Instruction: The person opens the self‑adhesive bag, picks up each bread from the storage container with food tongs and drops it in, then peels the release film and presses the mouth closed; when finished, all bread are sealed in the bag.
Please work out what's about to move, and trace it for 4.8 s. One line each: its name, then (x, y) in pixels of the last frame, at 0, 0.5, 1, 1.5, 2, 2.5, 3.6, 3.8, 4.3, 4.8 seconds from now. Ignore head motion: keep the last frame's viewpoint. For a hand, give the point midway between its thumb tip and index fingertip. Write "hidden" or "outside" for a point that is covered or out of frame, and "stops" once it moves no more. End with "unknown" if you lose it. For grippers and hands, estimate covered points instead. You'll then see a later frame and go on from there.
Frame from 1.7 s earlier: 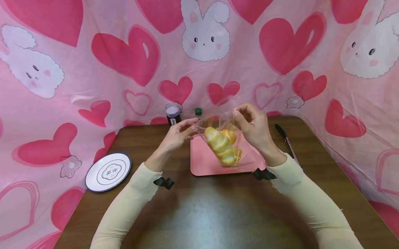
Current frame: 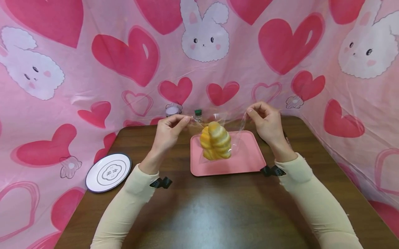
clear plastic bag of bread: (216, 138) (211, 139) (209, 142) (200, 146) (199, 149) (200, 153) (203, 156) (203, 156) (204, 157) (204, 152)
left hand: (189, 118) (188, 114) (194, 114) (193, 116) (195, 116) (198, 121) (203, 124) stops
right hand: (249, 110) (246, 117) (243, 125) (237, 119) (216, 128) (201, 123) (202, 125) (202, 125) (205, 121) (203, 124)

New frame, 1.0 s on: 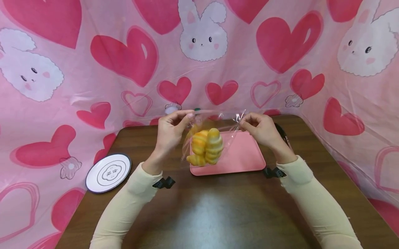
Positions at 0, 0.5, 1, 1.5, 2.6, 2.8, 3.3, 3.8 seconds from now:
clear plastic bag of bread: (208, 142) (198, 146) (198, 148) (198, 152) (201, 155) (201, 155) (202, 156) (202, 152)
left hand: (192, 113) (191, 116) (193, 116) (196, 121) (201, 124) stops
right hand: (242, 124) (235, 118) (214, 127) (199, 123) (200, 124) (200, 124) (203, 121) (201, 124)

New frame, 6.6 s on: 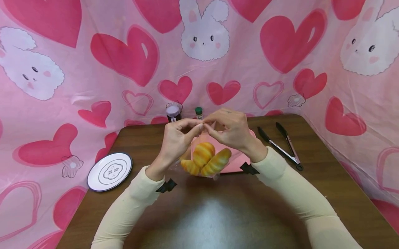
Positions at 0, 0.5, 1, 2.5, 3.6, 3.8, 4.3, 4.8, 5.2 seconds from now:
clear plastic bag of bread: (205, 156) (206, 157) (206, 157) (206, 156) (205, 156) (202, 153) (197, 146) (191, 145) (191, 145)
thin translucent release film strip: hidden hidden hidden hidden (211, 120) (214, 116) (220, 110) (234, 109) (242, 107)
left hand: (204, 126) (205, 127) (206, 128) (204, 126) (202, 124) (197, 122) (184, 118) (174, 117) (170, 116)
right hand: (204, 126) (205, 125) (209, 124) (204, 123) (212, 114) (219, 108) (242, 96) (266, 87) (280, 84)

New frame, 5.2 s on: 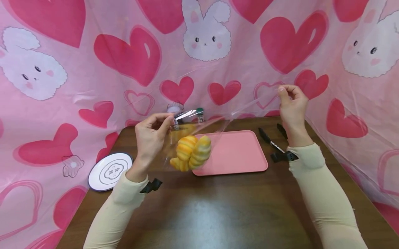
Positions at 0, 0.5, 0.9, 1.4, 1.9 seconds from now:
clear plastic bag of bread: (192, 146) (190, 145) (173, 150) (180, 151) (177, 149)
thin translucent release film strip: (243, 108) (255, 107) (272, 112) (287, 136) (283, 157)
right hand: (282, 86) (293, 88) (301, 91) (295, 111) (285, 132)

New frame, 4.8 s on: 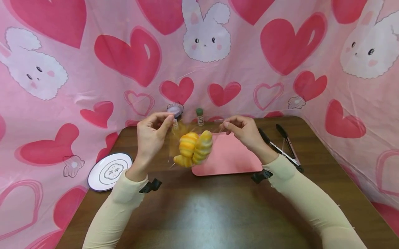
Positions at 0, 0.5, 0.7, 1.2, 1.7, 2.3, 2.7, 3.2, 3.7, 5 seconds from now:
clear plastic bag of bread: (195, 144) (218, 138) (224, 139) (227, 137) (227, 137) (212, 139) (210, 139) (207, 138) (207, 140) (208, 146)
left hand: (172, 117) (182, 122) (187, 125) (196, 136) (198, 134) (184, 125) (184, 122) (179, 117) (177, 118) (172, 128)
right hand: (223, 125) (233, 112) (235, 111) (237, 108) (238, 106) (241, 112) (239, 116) (239, 117) (238, 118) (243, 121)

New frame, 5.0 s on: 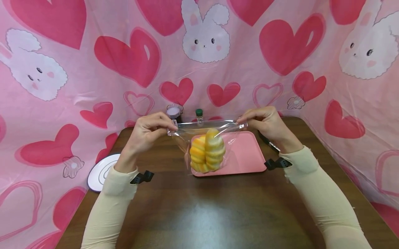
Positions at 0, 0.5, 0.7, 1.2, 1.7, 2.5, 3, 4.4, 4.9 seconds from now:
clear plastic bag of bread: (207, 147) (206, 144) (207, 143) (227, 143) (223, 147) (222, 146) (226, 145) (199, 140) (179, 147)
left hand: (171, 129) (174, 129) (174, 131) (186, 128) (219, 125) (206, 139) (194, 147) (168, 125) (149, 131)
right hand: (242, 121) (237, 122) (236, 122) (233, 116) (229, 123) (229, 121) (232, 119) (227, 118) (206, 129)

